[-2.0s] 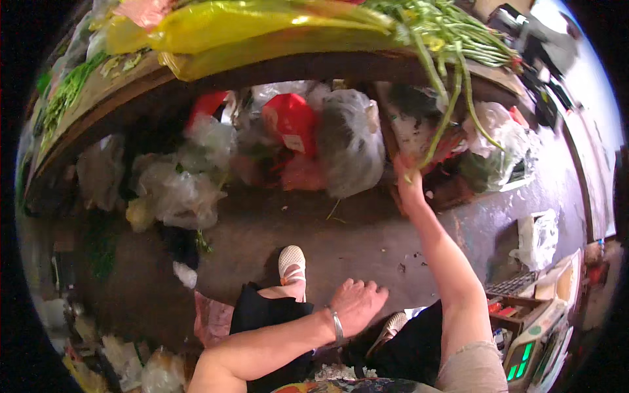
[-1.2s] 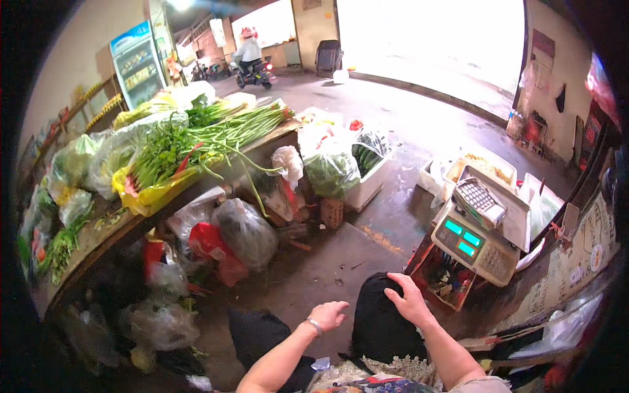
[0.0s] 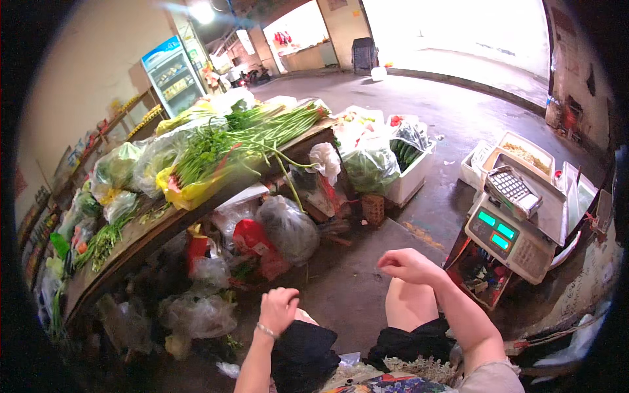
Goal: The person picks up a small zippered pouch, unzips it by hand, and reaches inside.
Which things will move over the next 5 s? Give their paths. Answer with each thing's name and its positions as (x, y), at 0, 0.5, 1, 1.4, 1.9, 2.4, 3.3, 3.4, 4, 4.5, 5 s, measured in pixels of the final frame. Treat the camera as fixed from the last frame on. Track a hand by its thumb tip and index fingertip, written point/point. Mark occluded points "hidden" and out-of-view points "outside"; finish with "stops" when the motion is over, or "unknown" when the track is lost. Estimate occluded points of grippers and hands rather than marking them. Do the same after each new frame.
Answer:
left hand: (297, 299)/(297, 293) (309, 293)/(309, 285) stops
right hand: (387, 269)/(383, 264) (369, 270)/(367, 266) (373, 273)/(370, 269) stops

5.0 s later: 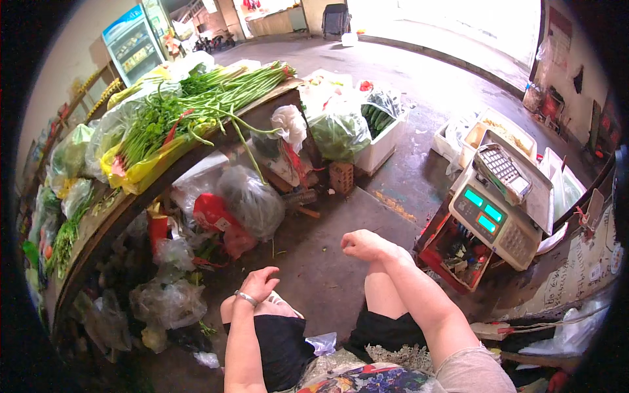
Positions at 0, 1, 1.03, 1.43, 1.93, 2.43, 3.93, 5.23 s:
left hand: (278, 281)/(277, 270) (279, 280)/(278, 269) (279, 280)/(278, 268) (273, 281)/(273, 269) (272, 280)/(272, 269) (277, 277)/(276, 265) (288, 271)/(289, 261) (287, 271)/(291, 262)

